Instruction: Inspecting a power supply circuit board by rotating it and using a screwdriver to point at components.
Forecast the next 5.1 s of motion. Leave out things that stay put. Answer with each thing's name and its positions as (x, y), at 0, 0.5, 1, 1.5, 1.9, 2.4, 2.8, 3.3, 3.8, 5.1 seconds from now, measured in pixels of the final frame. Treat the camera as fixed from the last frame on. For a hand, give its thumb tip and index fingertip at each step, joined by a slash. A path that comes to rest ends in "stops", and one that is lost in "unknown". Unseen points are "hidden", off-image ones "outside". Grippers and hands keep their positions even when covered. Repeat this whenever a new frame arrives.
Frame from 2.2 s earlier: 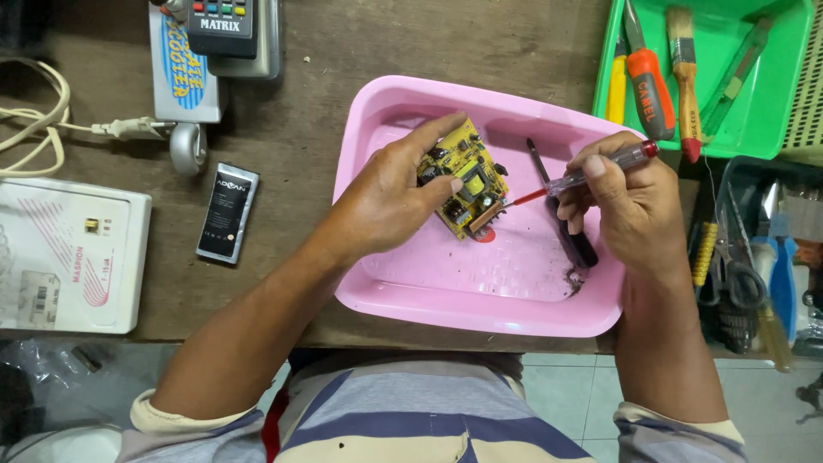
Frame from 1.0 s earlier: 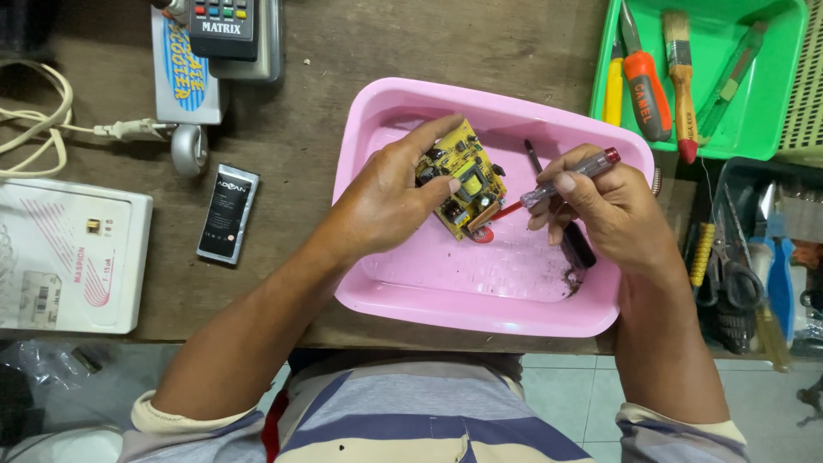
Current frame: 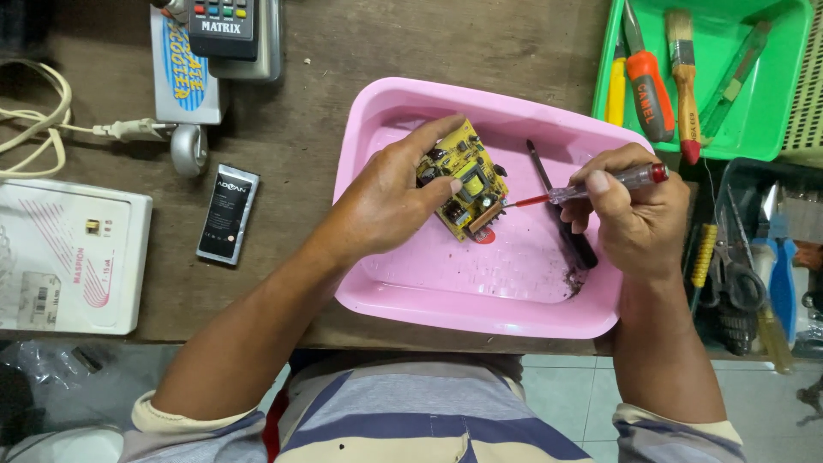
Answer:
red tester screwdriver with clear handle: (581, 190) (580, 184) (569, 188) (570, 200) (552, 201) (590, 192) (582, 204) (582, 205) (582, 195) (550, 207)
right hand: (596, 170)/(585, 180) (587, 165)/(578, 181) (575, 170)/(563, 184) (574, 184)/(554, 192) (559, 187)/(543, 192) (602, 176)/(592, 180) (587, 190)/(576, 192) (587, 191)/(576, 196) (590, 178)/(580, 187) (554, 202)/(545, 197)

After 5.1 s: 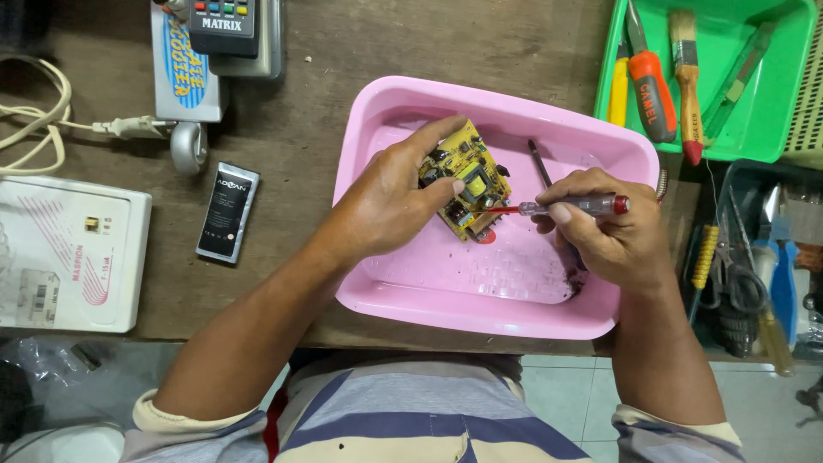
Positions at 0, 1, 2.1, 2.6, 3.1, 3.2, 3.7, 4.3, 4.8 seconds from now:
yellow power supply circuit board: (467, 179) (468, 179) (478, 189) (476, 189) (477, 178) (476, 175) (493, 171) (514, 185) (540, 225)
red tester screwdriver with clear handle: (552, 208) (575, 212) (562, 275) (553, 293) (573, 246) (574, 237) (661, 168) stops
left hand: (454, 183)/(463, 120) (452, 183)/(462, 118) (456, 188)/(472, 116) (455, 182)/(466, 112) (454, 173)/(461, 106) (451, 172)/(458, 106) (464, 175)/(462, 101) (478, 190)/(477, 120) (470, 195)/(495, 165)
right hand: (557, 203)/(547, 198) (584, 197)/(571, 199) (550, 234)/(553, 216) (530, 250)/(539, 224) (525, 254)/(536, 229) (525, 254)/(538, 232) (480, 261)/(575, 164) (522, 253)/(573, 158) (565, 275)/(584, 192)

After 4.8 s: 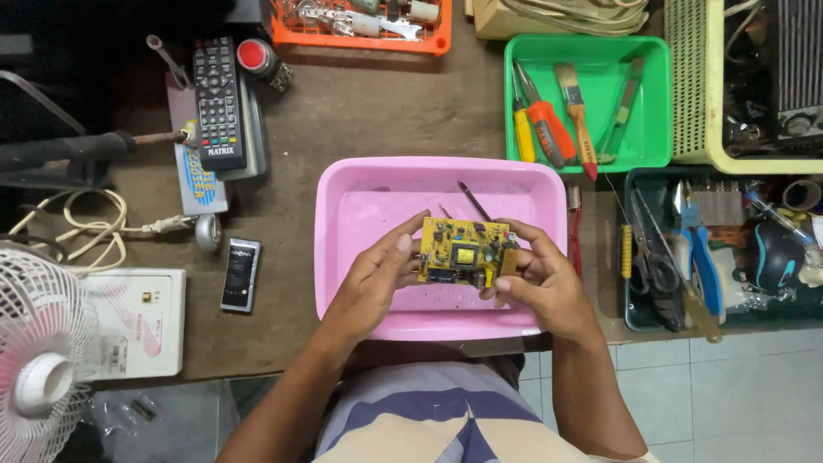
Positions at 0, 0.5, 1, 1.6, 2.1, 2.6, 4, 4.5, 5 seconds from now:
yellow power supply circuit board: (467, 252) (470, 256) (458, 257) (449, 241) (453, 241) (441, 247) (434, 247) stops
left hand: (402, 242)/(426, 215) (392, 288)/(390, 289) (400, 279)/(407, 255) (399, 258)/(406, 245) (395, 250)/(405, 239) (393, 245)/(397, 240) stops
right hand: (498, 286)/(503, 221) (508, 280)/(503, 221) (493, 284)/(495, 225) (483, 271)/(486, 214) (475, 280)/(493, 215) (452, 294)/(479, 226) (441, 292)/(461, 234) stops

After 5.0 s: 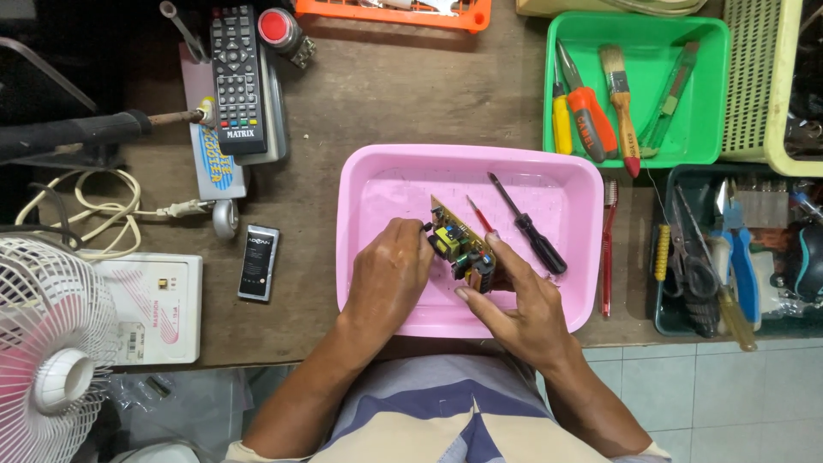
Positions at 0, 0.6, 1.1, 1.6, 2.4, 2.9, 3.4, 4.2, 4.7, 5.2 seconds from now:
left hand: (419, 237)/(420, 233) (418, 236)/(418, 236) (417, 236)/(416, 236) (417, 238)/(416, 235) (418, 234)/(418, 236) (409, 223)/(409, 230) (417, 236)/(415, 236) (412, 224)/(412, 239) (421, 235)/(418, 233) (415, 230)/(419, 234)
right hand: (469, 291)/(494, 232) (467, 291)/(491, 235) (469, 289)/(492, 233) (470, 287)/(493, 232) (470, 289)/(492, 235) (478, 283)/(503, 226) (477, 283)/(503, 226) (483, 278)/(510, 219) stops

